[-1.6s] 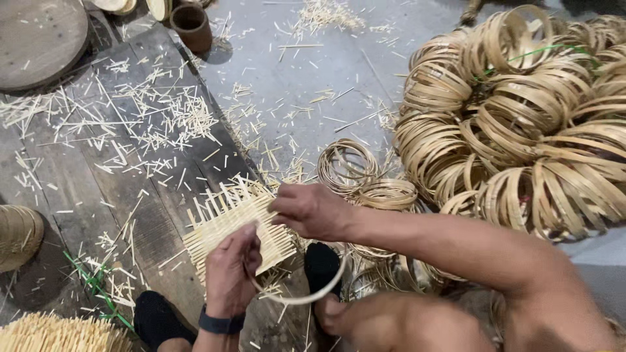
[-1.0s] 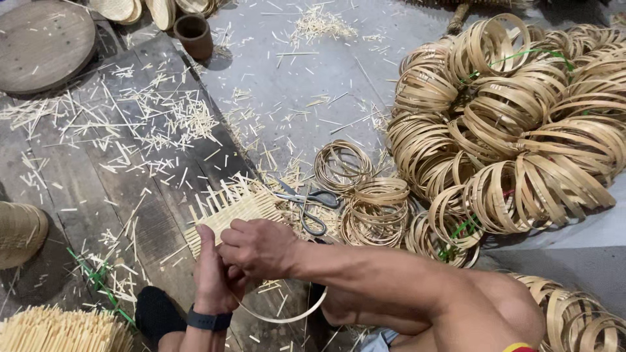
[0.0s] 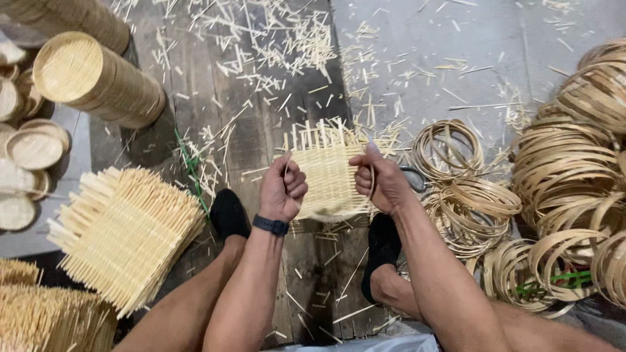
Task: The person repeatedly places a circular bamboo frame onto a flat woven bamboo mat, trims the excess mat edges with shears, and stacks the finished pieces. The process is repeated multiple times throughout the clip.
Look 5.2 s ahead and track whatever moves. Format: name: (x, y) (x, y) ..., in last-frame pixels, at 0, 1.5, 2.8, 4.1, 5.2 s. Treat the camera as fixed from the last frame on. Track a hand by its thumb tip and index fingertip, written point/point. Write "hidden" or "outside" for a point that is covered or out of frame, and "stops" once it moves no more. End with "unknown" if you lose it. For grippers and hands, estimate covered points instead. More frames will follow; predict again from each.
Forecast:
thin bamboo hoop: (330, 186) (316, 183) (319, 176) hidden (315, 182)
woven bamboo mat: (328, 178) (328, 178) (317, 170) (317, 188) (317, 179)
metal shears: (396, 168) (396, 168) (396, 168) (379, 179) (355, 183)
left hand: (285, 153)/(288, 169) (285, 183)/(281, 180) (310, 147)/(311, 146) (325, 193)/(282, 167) (338, 192)/(314, 166)
right hand: (369, 149)/(357, 166) (345, 178)/(350, 172) (320, 150)/(319, 139) (382, 203)/(388, 191) (361, 196)/(380, 183)

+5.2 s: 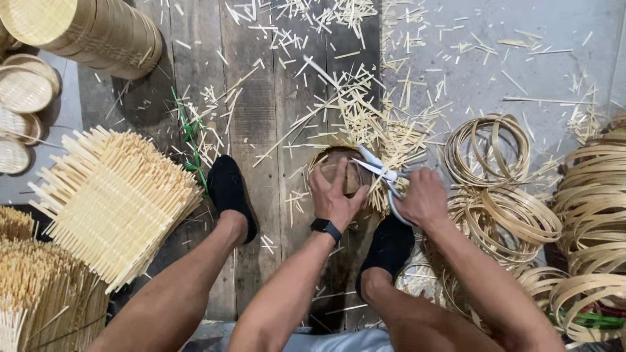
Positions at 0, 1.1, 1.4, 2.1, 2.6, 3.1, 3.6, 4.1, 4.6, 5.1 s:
thin bamboo hoop: (340, 174) (340, 174) (340, 174) (341, 174) (342, 176) (342, 173) (342, 174) (341, 174) (344, 175) (357, 178)
metal shears: (387, 176) (395, 169) (399, 167) (406, 178) (404, 172) (390, 164) (387, 162) (398, 164) (413, 154) (421, 155)
round wooden mold with block handle: (341, 174) (342, 177) (340, 176) (343, 176) (343, 176) (340, 175) (341, 175) (339, 174) (342, 176) (355, 187)
left hand: (365, 188)/(342, 156) (364, 190)/(327, 156) (351, 194)/(326, 155) (358, 190)/(333, 157) (352, 196)/(338, 157) (361, 190)/(346, 156) (352, 202)/(354, 163) (353, 195)/(349, 153) (342, 202)/(361, 166) (348, 151)/(345, 147)
right hand: (392, 193)/(416, 180) (400, 182)/(421, 169) (407, 179)/(424, 169) (407, 194)/(434, 177) (407, 190)/(428, 178) (405, 180)/(423, 170) (408, 175)/(420, 171) (407, 176)/(422, 170) (412, 173)/(433, 174) (385, 176)/(387, 171)

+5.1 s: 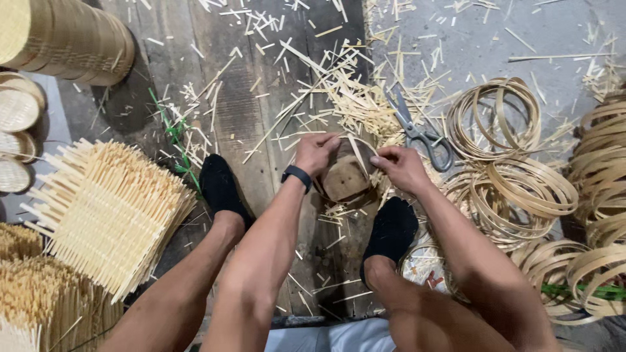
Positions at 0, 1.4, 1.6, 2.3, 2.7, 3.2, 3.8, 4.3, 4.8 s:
thin bamboo hoop: (347, 166) (338, 165) (328, 173) (300, 175) (305, 149) outside outside hidden hidden
woven bamboo mat: hidden hidden hidden (300, 175) (305, 149) outside outside hidden hidden
round wooden mold with block handle: (345, 176) (338, 166) (332, 177) (384, 184) (386, 186) (391, 200) (384, 201) (340, 168) (333, 186)
woven bamboo mat: (106, 217) (106, 217) (106, 217) (106, 217) (106, 217) (106, 217) (106, 217) (73, 226) outside
left hand: (335, 139)/(332, 134) (326, 189)/(329, 193) (309, 185)/(308, 183) (269, 154)/(268, 157) (300, 191)/(307, 173) (34, 66)/(25, 55) (27, 63)/(28, 60) (154, 258)/(95, 218) outside
right hand: (376, 162)/(379, 156) (361, 185)/(365, 187) (361, 187)/(365, 178) (409, 189)/(397, 186) (414, 190)/(397, 178) (404, 192)/(392, 180) (400, 184)/(391, 179) (355, 187)/(358, 157) (350, 188)/(362, 171)

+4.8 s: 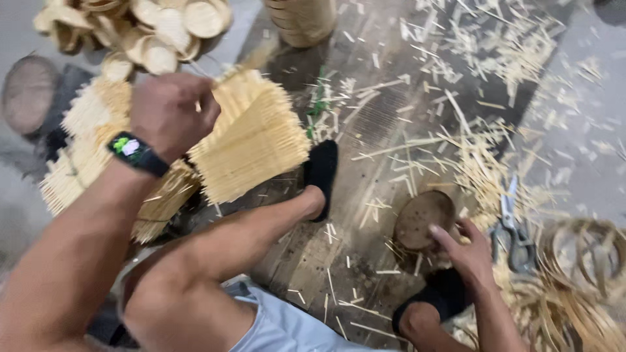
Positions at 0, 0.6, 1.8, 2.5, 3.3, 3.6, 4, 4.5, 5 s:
round wooden mold with block handle: (426, 222) (424, 201) hidden hidden hidden hidden hidden hidden hidden
woven bamboo mat: (240, 73) hidden (427, 203) (469, 223) (455, 213) stops
thin bamboo hoop: hidden hidden hidden outside (507, 326) (487, 304) (482, 241) (460, 219) (445, 215)
left hand: (216, 97)/(217, 97) (354, 205)/(356, 200) (392, 193)/(381, 180) (467, 201)/(464, 184) (498, 207)/(508, 263) (489, 203)/(503, 239) (458, 176)/(455, 195) (428, 160)/(430, 165) (413, 195)/(411, 189)
right hand: (443, 231)/(454, 224) (470, 233)/(454, 234) (482, 221)/(494, 217) outside (470, 270)/(496, 260) (482, 237)/(490, 230) (582, 239)/(540, 233) (514, 231)/(509, 222) (481, 228)/(487, 225)

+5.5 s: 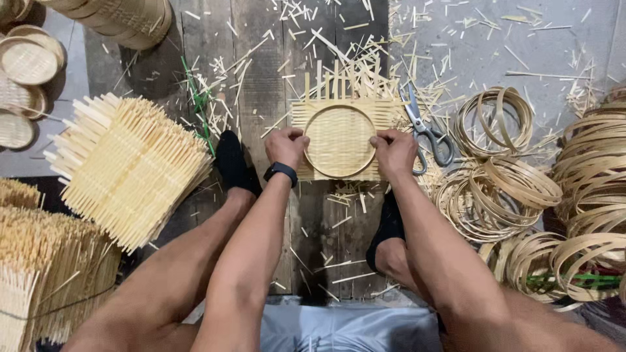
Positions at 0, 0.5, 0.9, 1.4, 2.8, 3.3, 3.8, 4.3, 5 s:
metal shears: (422, 131) (422, 131) (422, 131) (422, 131) (422, 131) (408, 143) (424, 144) (394, 157) (390, 147)
round wooden mold with block handle: hidden hidden hidden hidden (340, 139) (323, 148) (336, 145) (336, 145) (342, 149)
woven bamboo mat: (341, 137) (341, 137) (341, 137) (354, 117) (355, 137) (338, 148) (343, 148) stops
left hand: (305, 139)/(301, 133) (308, 143)/(302, 138) (308, 142)/(303, 137) (336, 110)/(336, 103) (330, 161)/(334, 156) (347, 160)/(314, 125) (347, 171)/(334, 124) (354, 162)/(321, 126) (350, 173)/(335, 127)
right hand: (375, 140)/(379, 134) (376, 140)/(380, 135) (375, 140)/(378, 138) (321, 176)/(332, 146) (454, 154)/(455, 149) (407, 168)/(414, 158) (393, 165)/(393, 165) (392, 173)/(411, 163) (400, 156)/(414, 151)

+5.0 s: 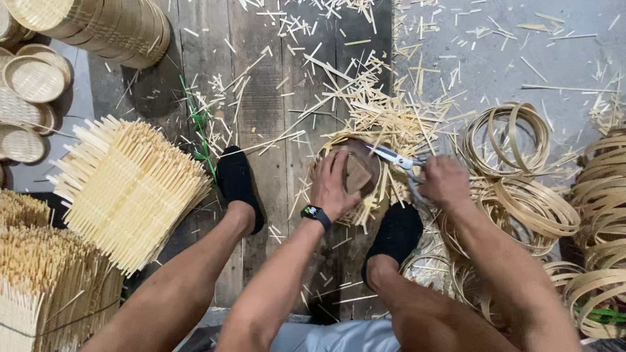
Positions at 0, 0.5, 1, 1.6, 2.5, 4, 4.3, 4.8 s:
metal shears: (405, 164) (405, 165) (397, 159) (396, 159) (402, 155) (436, 131) stops
left hand: (358, 195)/(343, 148) (359, 190)/(329, 147) (350, 185)/(346, 149) (359, 186)/(343, 145) (364, 188)/(344, 142) (348, 149)/(344, 144) (337, 150)/(328, 143) (332, 184)/(328, 186)
right hand: (415, 175)/(432, 169) (416, 176)/(430, 167) (408, 174)/(427, 165) (409, 166)/(421, 163) (411, 166)/(430, 156) (384, 164)/(386, 162) (386, 173)/(392, 176) (387, 187)/(386, 191)

